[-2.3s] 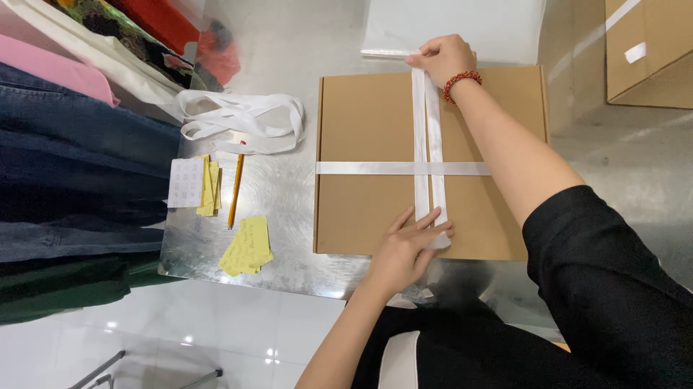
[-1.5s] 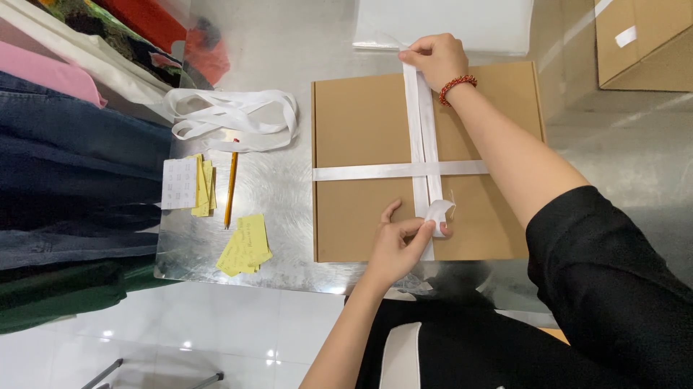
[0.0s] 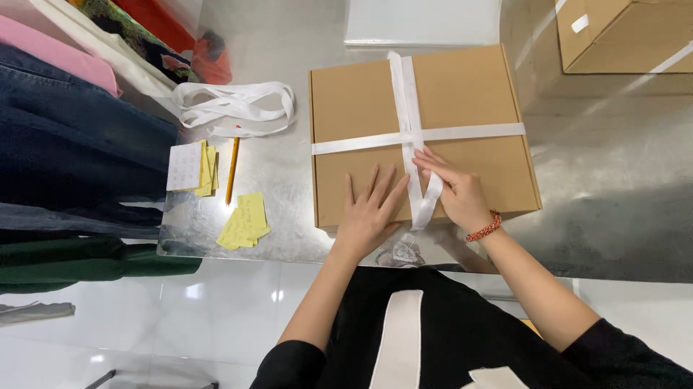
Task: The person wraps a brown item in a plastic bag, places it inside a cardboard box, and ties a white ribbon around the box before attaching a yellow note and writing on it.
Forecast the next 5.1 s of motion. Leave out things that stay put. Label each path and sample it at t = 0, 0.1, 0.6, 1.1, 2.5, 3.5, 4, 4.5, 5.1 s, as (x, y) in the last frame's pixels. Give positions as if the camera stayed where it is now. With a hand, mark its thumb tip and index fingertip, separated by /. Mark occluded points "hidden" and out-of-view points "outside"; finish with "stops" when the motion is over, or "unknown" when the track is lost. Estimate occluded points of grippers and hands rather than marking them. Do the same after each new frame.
left hand: (395, 226)/(408, 176) (397, 223)/(408, 176) (398, 219)/(413, 182) (415, 188)/(405, 152) (365, 124)/(360, 112) (411, 158)/(402, 157) (389, 152)/(396, 122) (394, 152)/(408, 139) (393, 151)/(408, 140)
right hand: (424, 173)/(411, 160) (424, 171)/(412, 160) (424, 191)/(414, 183) (429, 198)/(421, 193) (482, 124)/(480, 117) (393, 101)/(406, 90) (440, 94)/(450, 96) (498, 161)/(509, 160) (432, 151)/(444, 145)

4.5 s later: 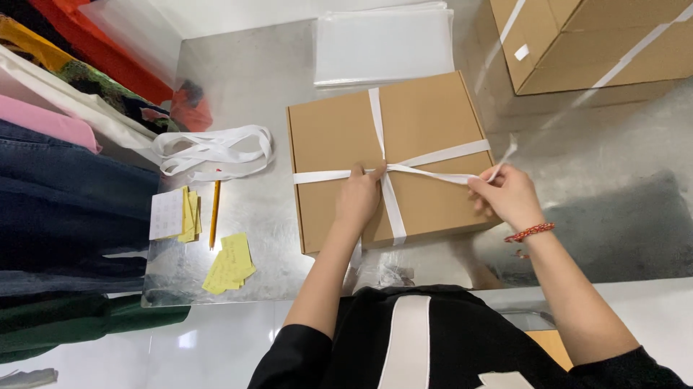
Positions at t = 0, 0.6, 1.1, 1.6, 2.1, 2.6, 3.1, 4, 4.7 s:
left hand: (374, 183)/(386, 169) (373, 182)/(386, 170) (365, 176)/(378, 162) (363, 177)/(364, 175) (332, 219)/(330, 208) (375, 187)/(369, 189) (380, 139)/(384, 156) (387, 169)/(394, 165) (394, 173)/(399, 161)
right hand: (469, 184)/(480, 181) (409, 179)/(419, 172) (420, 171)/(420, 182) (398, 168)/(407, 181) (398, 178)/(406, 192) (407, 165)/(404, 178) (417, 139)/(414, 156) (399, 169)/(386, 165) (402, 174)/(384, 167)

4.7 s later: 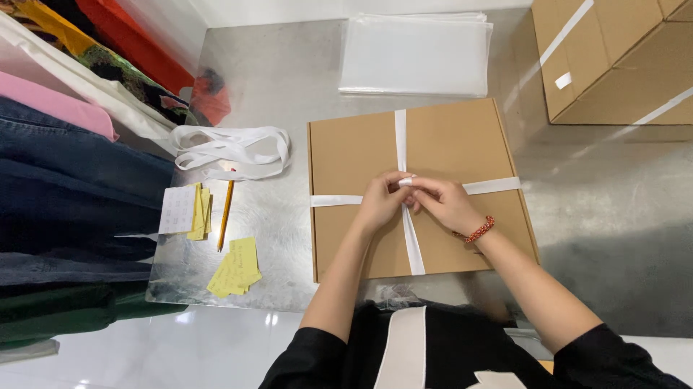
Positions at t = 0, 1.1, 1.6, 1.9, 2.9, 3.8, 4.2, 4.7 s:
white ribbon tie: (405, 186) (409, 191) (410, 201) (415, 192) (416, 192) (407, 192) (412, 190) (411, 187)
left hand: (412, 191)/(417, 180) (410, 188)/(414, 181) (415, 197)/(421, 198) (413, 199)/(419, 194) (413, 197)/(420, 189) (369, 185)/(370, 179) (420, 200)/(413, 188) (410, 185)/(407, 183)
right hand: (420, 194)/(402, 186) (419, 197)/(423, 181) (422, 196)/(421, 186) (424, 190)/(423, 180) (424, 191)/(418, 185) (451, 193)/(448, 188) (441, 180)/(435, 177) (427, 192)/(425, 188)

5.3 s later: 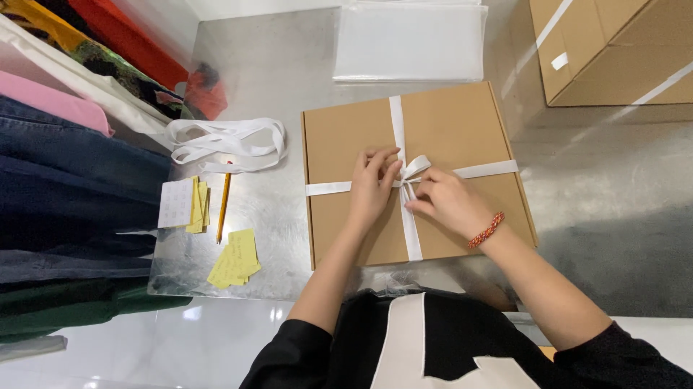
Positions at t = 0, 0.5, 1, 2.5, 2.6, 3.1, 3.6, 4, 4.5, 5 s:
white ribbon tie: (404, 182) (388, 182) (395, 179) (404, 184) (404, 183) (402, 183) (368, 229) stops
yellow paper note: (244, 252) (244, 252) (244, 252) (244, 252) (244, 252) (244, 252) (244, 252) (245, 254) (249, 256) (267, 231)
left hand: (400, 166)/(398, 154) (363, 195)/(370, 176) (387, 177)/(382, 175) (381, 188)/(370, 173) (376, 188)/(374, 177) (364, 178)/(366, 170) (292, 221)/(290, 219) (261, 253)/(239, 254) (255, 258)/(239, 257) (261, 228)/(254, 218)
right hand: (415, 201)/(420, 197) (400, 184)/(401, 180) (401, 185)/(402, 173) (414, 157)/(418, 155) (415, 161)/(418, 162) (430, 171)/(434, 171) (402, 177)/(397, 168) (320, 240)/(318, 235) (316, 237)/(310, 235) (311, 224)/(301, 207)

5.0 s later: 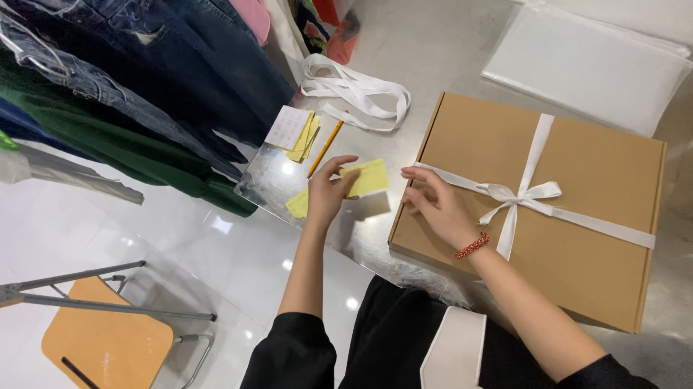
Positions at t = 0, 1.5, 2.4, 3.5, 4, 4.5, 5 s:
yellow paper note: (365, 178) (482, 185) (491, 197) (491, 211) (492, 211) (572, 184) (582, 198)
left hand: (355, 173)/(353, 161) (452, 186)/(458, 163) (474, 199)/(472, 187) (468, 203)/(469, 201) (469, 199)/(458, 201) (351, 157)/(349, 153) (316, 162)/(306, 162)
right hand: (410, 191)/(406, 172) (497, 187)/(496, 170) (524, 182)/(506, 183) (491, 205)/(486, 199) (494, 207)/(497, 207) (594, 194)/(592, 186) (593, 202)/(602, 193)

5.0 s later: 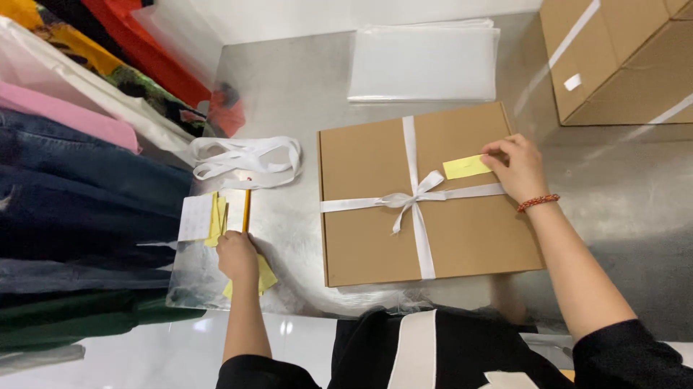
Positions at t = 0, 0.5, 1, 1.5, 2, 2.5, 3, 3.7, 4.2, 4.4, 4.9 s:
yellow paper note: (467, 166) (471, 177) (471, 177) (471, 177) (471, 177) (459, 173) (461, 174) (439, 178) stops
yellow pencil: (247, 211) (343, 167) (420, 206) (444, 199) (529, 180) (481, 198) (519, 178) (495, 167) stops
left hand: (246, 235)/(236, 240) (310, 204)/(307, 202) (372, 201)/(371, 194) (296, 171)/(293, 177) (361, 184)/(353, 164) (451, 210)/(443, 184) (447, 210)/(442, 185) (443, 213)/(438, 186) stops
right hand: (483, 162)/(485, 152) (449, 175)/(441, 178) (401, 193)/(401, 212) (450, 178)/(443, 196) (505, 157)/(493, 154) (459, 190)/(451, 186) (511, 159)/(483, 148) (446, 179)/(447, 173) stops

